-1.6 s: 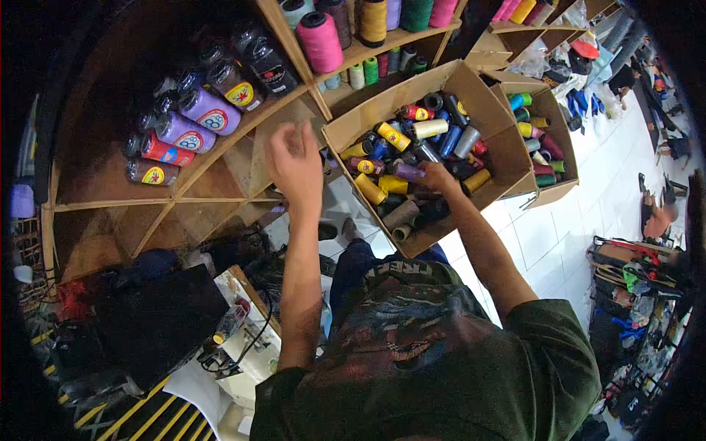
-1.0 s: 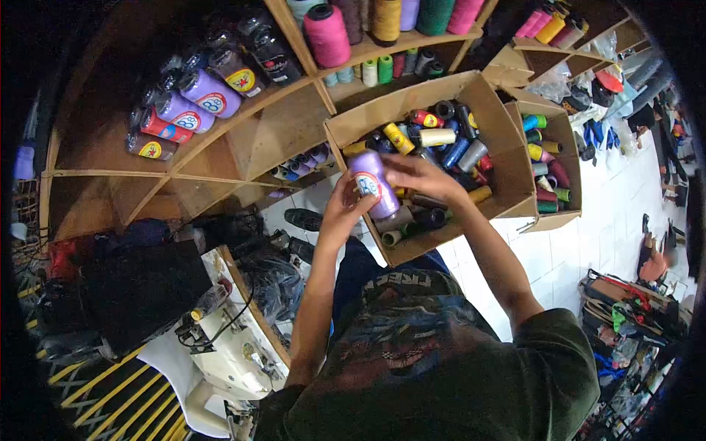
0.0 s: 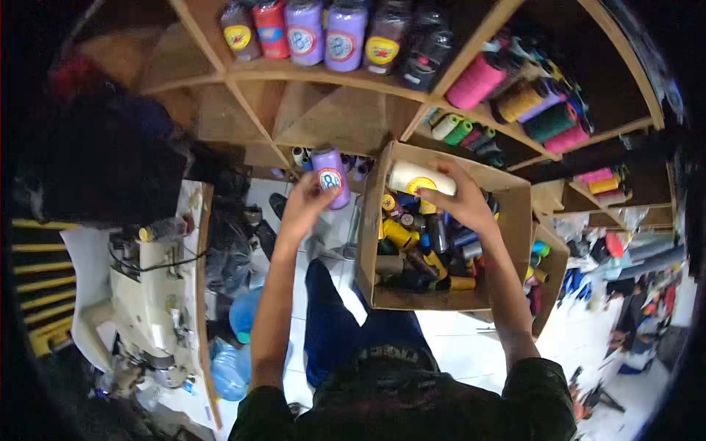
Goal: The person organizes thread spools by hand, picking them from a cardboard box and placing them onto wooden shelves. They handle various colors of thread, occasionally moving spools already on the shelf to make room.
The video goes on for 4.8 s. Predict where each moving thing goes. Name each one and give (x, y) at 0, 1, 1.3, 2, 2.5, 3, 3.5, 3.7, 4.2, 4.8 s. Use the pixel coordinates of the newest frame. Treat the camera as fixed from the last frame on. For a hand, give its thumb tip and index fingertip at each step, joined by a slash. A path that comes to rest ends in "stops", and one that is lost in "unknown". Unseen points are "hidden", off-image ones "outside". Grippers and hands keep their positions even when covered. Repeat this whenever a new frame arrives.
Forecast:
purple labelled thread spool: (330, 178) (309, 114) (321, 101) (367, 62) (374, 63) (364, 76) hidden hidden hidden hidden
cream labelled thread spool: (421, 181) (378, 70) (384, 70) (391, 68) (391, 68) (391, 68) hidden hidden hidden hidden
fat bright yellow thread spool: (397, 234) hidden hidden hidden hidden hidden (411, 227) (394, 224) (370, 209) (413, 213)
dark grey wrapped thread spool: hidden hidden hidden hidden hidden hidden hidden hidden (415, 237) (479, 205)
left hand: (337, 190)/(331, 175) (318, 120)/(312, 114) (328, 111)/(312, 100) (363, 72)/(357, 61) (370, 60)/(365, 51) (342, 115)/(339, 104) (394, 221)/(389, 200) (400, 241)/(392, 203) (381, 223)/(369, 189) (425, 226)/(413, 190)
right hand: (424, 190)/(431, 169) (354, 87)/(365, 77) (356, 86)/(365, 76) (400, 208)/(394, 201) (398, 231)/(402, 218) (395, 239)/(399, 221) (411, 236)/(409, 223) (421, 237)/(414, 216) (433, 224)/(445, 225) (494, 210)/(494, 178)

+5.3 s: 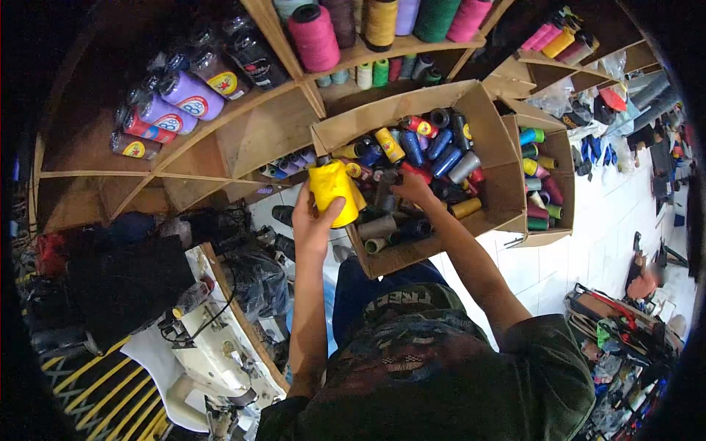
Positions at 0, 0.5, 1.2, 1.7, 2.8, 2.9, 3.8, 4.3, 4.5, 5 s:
fat bright yellow thread spool: (333, 193) (373, 191) (331, 91) hidden (330, 88) stops
slim yellow thread spool: (347, 151) (347, 151) (347, 151) (347, 151) (347, 151) (359, 151) (343, 181) (336, 183) stops
light grey thread spool: (377, 228) (377, 228) (377, 228) (377, 228) (377, 228) (377, 228) (380, 175) (382, 134) (358, 89) (346, 85)
left hand: (343, 199)/(323, 173) (387, 210)/(361, 169) (347, 210)/(325, 183) (348, 211)/(325, 184) (364, 213)/(351, 191) (357, 206)/(349, 193) (354, 193)/(342, 183) (347, 192)/(341, 186) (346, 194)/(340, 188) (346, 195)/(335, 186)
right hand: (390, 190)/(398, 172) (388, 191)/(385, 163) (330, 94)/(334, 73) (322, 80)/(315, 68) (358, 156)/(363, 153) (368, 159)/(378, 154) (362, 232)/(360, 223) (387, 125)/(379, 102) (358, 77)/(364, 58) (327, 71)/(329, 45)

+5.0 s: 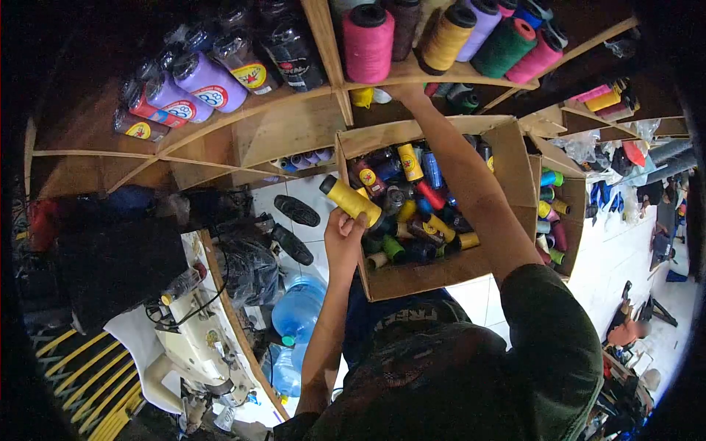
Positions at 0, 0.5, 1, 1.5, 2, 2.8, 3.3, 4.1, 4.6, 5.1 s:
slim yellow thread spool: (352, 202) (354, 202) (381, 179) (436, 96) (445, 98) (456, 98) (456, 98) (456, 98) (456, 98) hidden
bright blue thread spool: hidden hidden hidden hidden hidden hidden (432, 195) (399, 205) stops
slim yellow thread spool: hidden hidden hidden hidden hidden hidden hidden (439, 232) (445, 217) (454, 98)
left hand: (363, 217)/(352, 205) (366, 217)/(355, 205) (386, 201)/(362, 173) (379, 220)/(362, 195) (381, 219)/(367, 197) (400, 230)/(394, 210) (396, 235)/(386, 218) (403, 222)/(388, 204) stops
right hand: (365, 76)/(373, 48) (376, 68)/(376, 47) (389, 183)/(389, 161) (441, 90)/(445, 73) (457, 82)/(457, 67) (424, 214)/(433, 204) (428, 204)/(439, 191) (425, 216)/(425, 211) (449, 211)/(448, 201) (471, 97)/(485, 90)

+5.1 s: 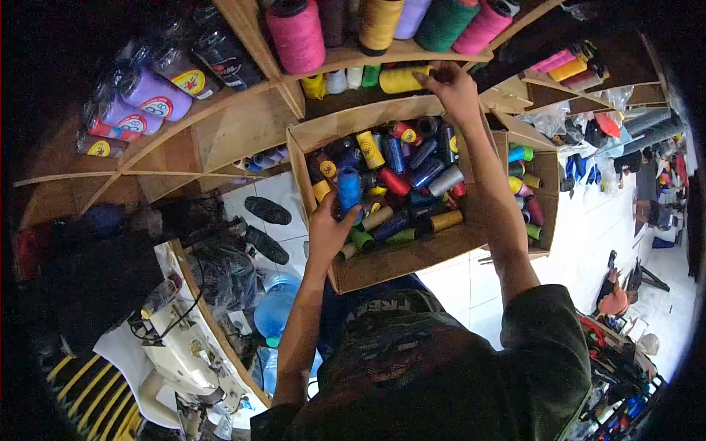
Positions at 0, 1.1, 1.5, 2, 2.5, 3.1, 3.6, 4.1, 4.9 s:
bright blue thread spool: (350, 192) (349, 193) (350, 187) (383, 83) (387, 78) stops
beige thread spool: (377, 217) (377, 217) (377, 217) (377, 217) (377, 217) (377, 217) (373, 222) (379, 229) (335, 215)
left hand: (357, 207)/(341, 192) (356, 206)/(341, 187) (358, 205)/(341, 185) (360, 198)/(315, 162) (342, 200)/(314, 172) (347, 212)/(340, 195) (343, 220)/(337, 207) (358, 238)/(345, 214) (341, 230)/(331, 211)
right hand: (420, 76)/(437, 68) (407, 87)/(405, 79) (379, 115)/(373, 103) (408, 75)/(415, 66) (383, 67)/(382, 51) (420, 217)/(416, 207) (378, 233)/(384, 205) (386, 234)/(387, 210) (404, 234)/(412, 218)

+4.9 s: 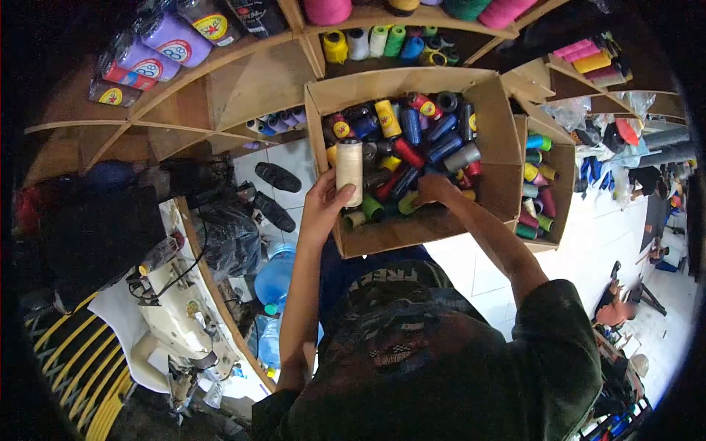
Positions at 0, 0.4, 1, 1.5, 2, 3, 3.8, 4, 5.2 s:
beige thread spool: (349, 172) (340, 167) (340, 167) (341, 167) (356, 147) (393, 50) stops
olive green thread spool: (409, 203) (408, 47) (415, 60) stops
bright green thread spool: (372, 207) (372, 207) (372, 207) (372, 207) (372, 207) hidden hidden hidden (367, 49)
cream thread spool with green core: (354, 219) (354, 219) (354, 219) (354, 219) (354, 219) hidden hidden hidden (322, 145)
left hand: (353, 188)/(344, 169) (346, 181)/(340, 166) (346, 181)/(338, 166) (346, 182)/(338, 165) (365, 167)/(350, 142) (373, 211)/(370, 204) (377, 206)/(369, 202) (381, 205)/(370, 189) (340, 175)/(321, 140)
right hand: (416, 206)/(425, 191) (424, 53)/(440, 39) (426, 57)/(429, 48) (412, 61)/(427, 51) (369, 134)/(362, 114) (378, 51)/(391, 41) (374, 200)/(383, 195) (379, 198)/(384, 196) (367, 47)/(368, 21)

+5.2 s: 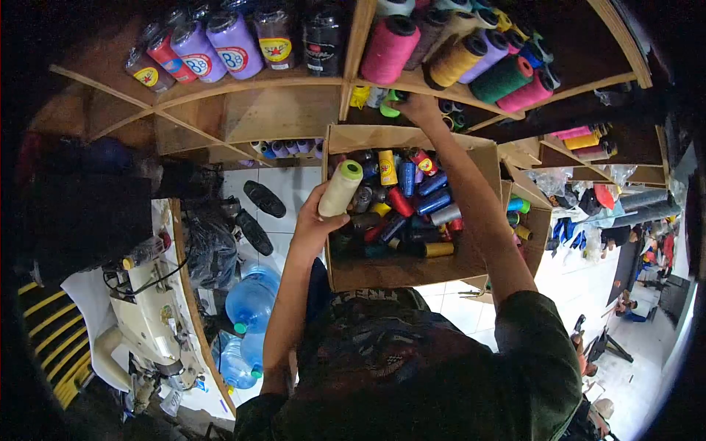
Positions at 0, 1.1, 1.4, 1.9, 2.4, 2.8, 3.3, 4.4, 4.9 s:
cream thread spool with green core: (340, 189) (363, 143) (376, 100) (372, 105) stops
dark green thread spool: (341, 239) (341, 239) (341, 239) (341, 239) (341, 239) (354, 229) (370, 217) hidden hidden
teal thread spool: (376, 250) (376, 250) (376, 250) (376, 250) (376, 250) (376, 250) (376, 250) (377, 238) (423, 186)
left hand: (351, 219)/(338, 183) (359, 207)/(323, 161) (357, 212)/(334, 169) (352, 213)/(335, 177) (347, 203)/(343, 182) (343, 204)/(339, 185) (357, 223)/(352, 201) (389, 104)/(394, 92) (384, 77)/(387, 65)
right hand: (390, 101)/(397, 78) (392, 132)/(390, 119) (394, 97)/(403, 81) (371, 99)/(378, 93) (373, 221)/(374, 220) (345, 240)/(343, 233) (394, 235)/(387, 211) (386, 243)/(381, 224) (439, 199)/(450, 179)

